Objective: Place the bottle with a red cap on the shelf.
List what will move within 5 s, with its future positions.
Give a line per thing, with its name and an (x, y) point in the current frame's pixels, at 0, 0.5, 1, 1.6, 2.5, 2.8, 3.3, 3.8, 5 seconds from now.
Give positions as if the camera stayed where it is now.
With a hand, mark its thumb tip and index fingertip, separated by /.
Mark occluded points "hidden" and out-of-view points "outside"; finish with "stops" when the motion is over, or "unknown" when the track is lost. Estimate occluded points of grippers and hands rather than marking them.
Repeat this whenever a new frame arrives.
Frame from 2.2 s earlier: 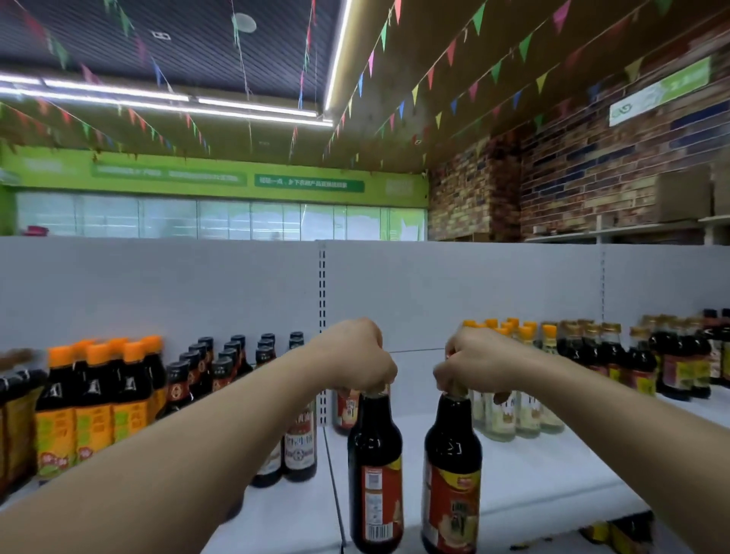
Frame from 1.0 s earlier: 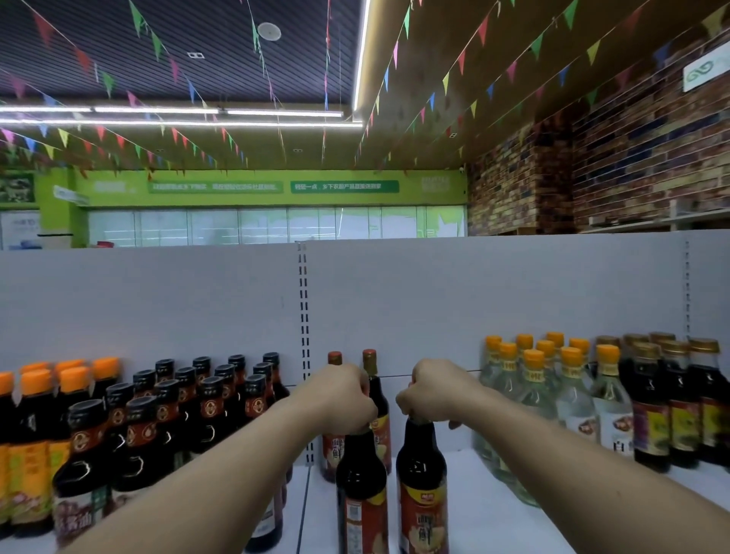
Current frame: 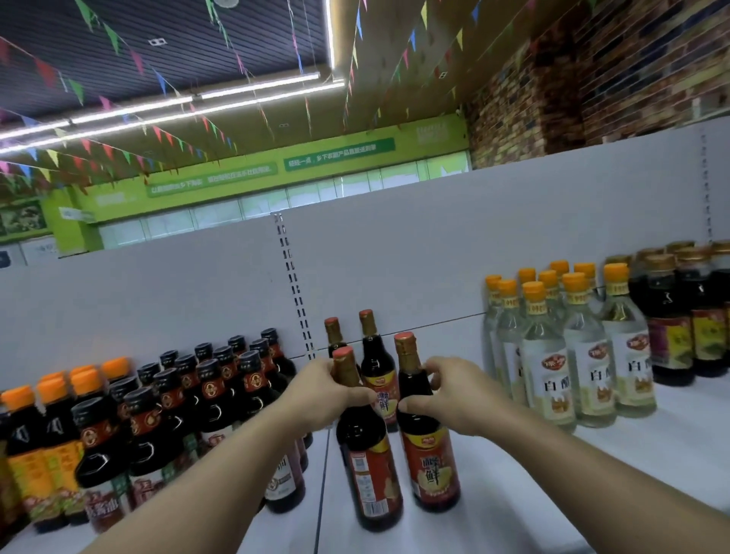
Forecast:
dark soy sauce bottle with red cap: (367, 449) (361, 446) (365, 446) (370, 445) (367, 432) (365, 427) (360, 417) (357, 405) (365, 395)
dark soy sauce bottle with red cap: (425, 432) (422, 428) (428, 393) (424, 374) (425, 361) stops
left hand: (376, 394)/(369, 386) (374, 405)/(364, 390) (371, 401)/(362, 389) (365, 399)/(362, 385) (359, 397)/(344, 389) (352, 398)/(333, 397) (329, 411)/(332, 418) (327, 411)/(330, 407) (315, 504)/(316, 463)
right hand: (395, 402)/(413, 380) (399, 394)/(411, 378) (403, 364)/(414, 354) (399, 347)/(406, 344) (391, 416)/(397, 402) (373, 445)/(370, 429) (358, 433)/(367, 413) (352, 419)/(365, 402) (371, 475)/(379, 440)

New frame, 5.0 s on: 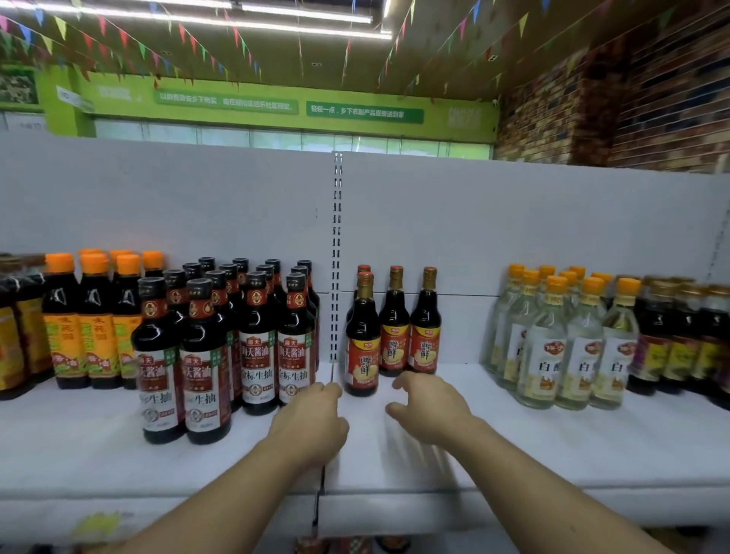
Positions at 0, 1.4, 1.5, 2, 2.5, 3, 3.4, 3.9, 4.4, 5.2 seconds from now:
left hand: (337, 411)/(338, 382) outside outside outside outside outside outside outside outside outside
right hand: (388, 400)/(394, 376) outside outside outside outside outside outside outside outside outside

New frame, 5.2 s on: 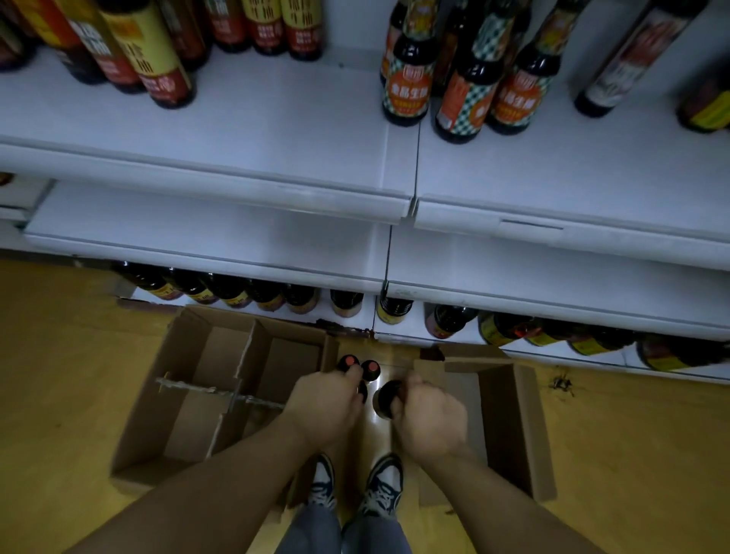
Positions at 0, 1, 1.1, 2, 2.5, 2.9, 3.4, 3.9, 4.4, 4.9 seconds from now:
dark soy sauce bottle with red cap: (357, 393) (370, 418) (375, 400) hidden hidden hidden hidden hidden hidden hidden
dark soy sauce bottle with red cap: (389, 400) (522, 403) (589, 388) hidden hidden hidden hidden hidden hidden hidden
left hand: (364, 389)/(361, 370) (438, 300)/(402, 283) (468, 259)/(422, 240) unknown
right hand: (394, 390)/(405, 378) (511, 280)/(544, 265) (582, 223)/(618, 208) unknown

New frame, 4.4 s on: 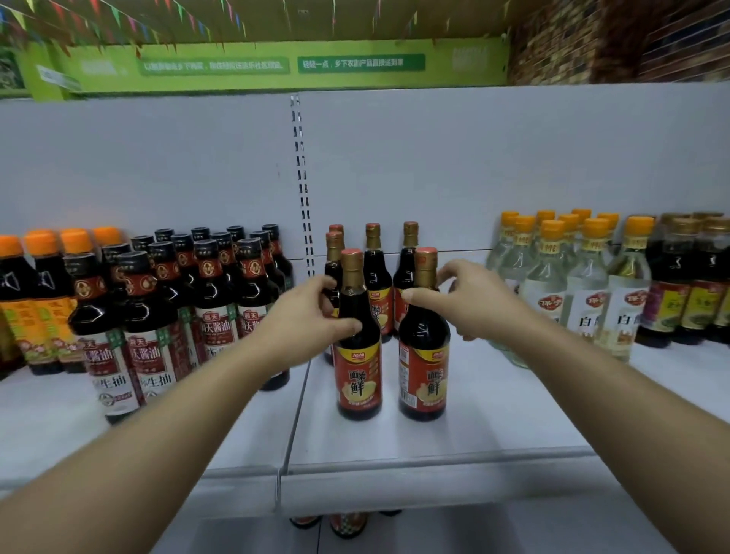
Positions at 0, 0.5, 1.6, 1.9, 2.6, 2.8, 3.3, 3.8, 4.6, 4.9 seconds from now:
dark soy sauce bottle with red cap: (357, 343) (355, 343) (381, 315) (381, 311) (379, 307) (378, 305) (378, 304) (385, 308) stops
dark soy sauce bottle with red cap: (424, 343) (422, 343) (427, 315) (423, 311) (418, 305) (418, 303) (418, 302) (426, 305) stops
left hand: (361, 320)/(338, 278) (374, 390)/(347, 351) (396, 347)/(368, 346) (396, 341)/(367, 343) (392, 335)/(367, 345) (390, 333)/(367, 344) (390, 335)/(368, 348) (353, 371)/(335, 365) outside/(203, 519) outside
right hand: (405, 290)/(432, 288) (409, 397)/(439, 353) (416, 353)/(440, 337) (412, 346)/(436, 332) (406, 339)/(431, 327) (407, 337)/(430, 327) (404, 338)/(429, 327) (399, 376)/(414, 366) outside/(291, 519) outside

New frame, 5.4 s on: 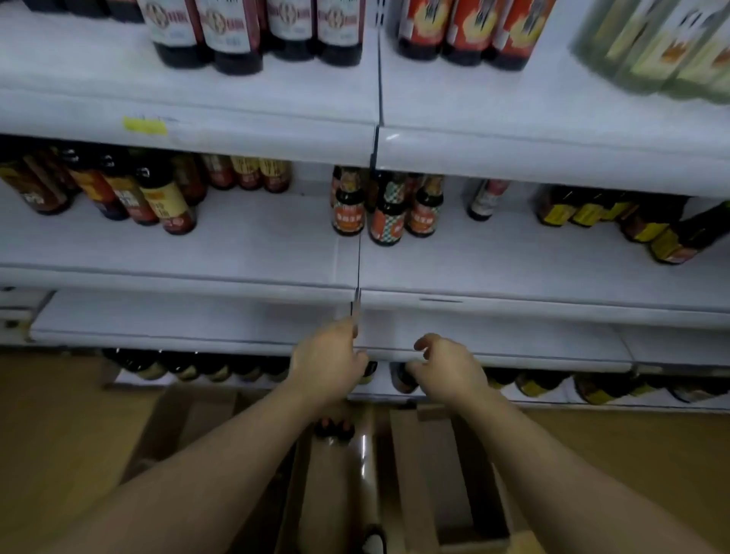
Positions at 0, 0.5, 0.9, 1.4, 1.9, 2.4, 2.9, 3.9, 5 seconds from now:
dark soy sauce bottle with red cap: (325, 428) (325, 428) (325, 428) (325, 428) (329, 426) (331, 434) (341, 434) (364, 436) (426, 321)
dark soy sauce bottle with red cap: (344, 431) (344, 431) (344, 431) (344, 431) (340, 428) (347, 434) (359, 437) (418, 440) (526, 315)
left hand: (365, 344)/(355, 331) (339, 400)/(330, 394) (332, 422)/(332, 411) (326, 435)/(319, 413) (326, 423)/(323, 409) (329, 433)/(327, 415) (340, 429)/(336, 423) (381, 399)/(369, 391) (468, 226)/(445, 220)
right hand: (408, 360)/(417, 343) (369, 420)/(375, 397) (356, 439)/(361, 416) (344, 438)/(351, 418) (345, 428)/(346, 424) (350, 432)/(355, 427) (363, 432)/(370, 428) (425, 402)/(436, 394) (538, 204)/(578, 216)

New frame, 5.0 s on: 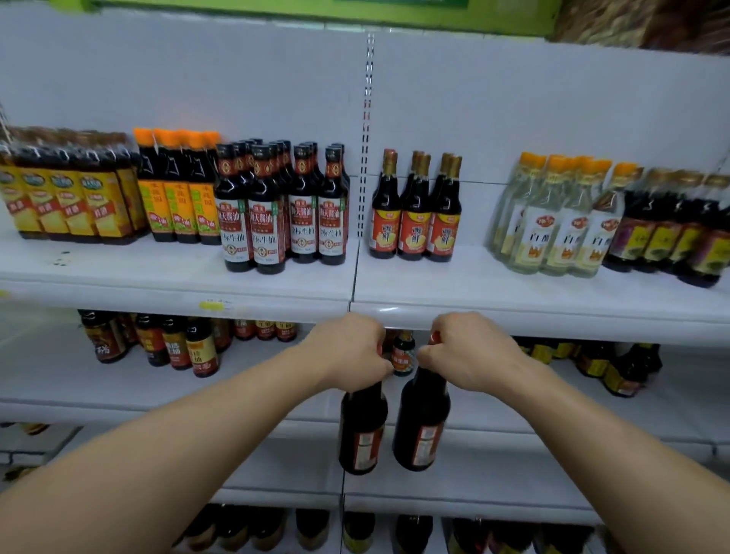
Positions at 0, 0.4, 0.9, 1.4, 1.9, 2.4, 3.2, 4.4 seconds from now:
dark soy sauce bottle with red cap: (363, 418) (381, 363) (413, 288) (395, 228) (386, 220) stops
dark soy sauce bottle with red cap: (422, 414) (444, 364) (467, 288) (441, 233) (421, 224) (419, 222) (426, 226) (421, 223)
left hand: (388, 361)/(372, 358) (401, 291)/(385, 290) (437, 206)/(420, 207) (415, 167)/(400, 168) (402, 174)/(390, 174) (411, 172)/(389, 169) (398, 181)/(395, 169) (397, 253)/(375, 242)
right hand: (421, 348)/(443, 354) (442, 284)/(461, 295) (469, 199)/(480, 206) (443, 169)/(455, 177) (419, 174)/(429, 177) (410, 185)/(428, 188) (419, 236)/(431, 211) (404, 252)/(422, 240)

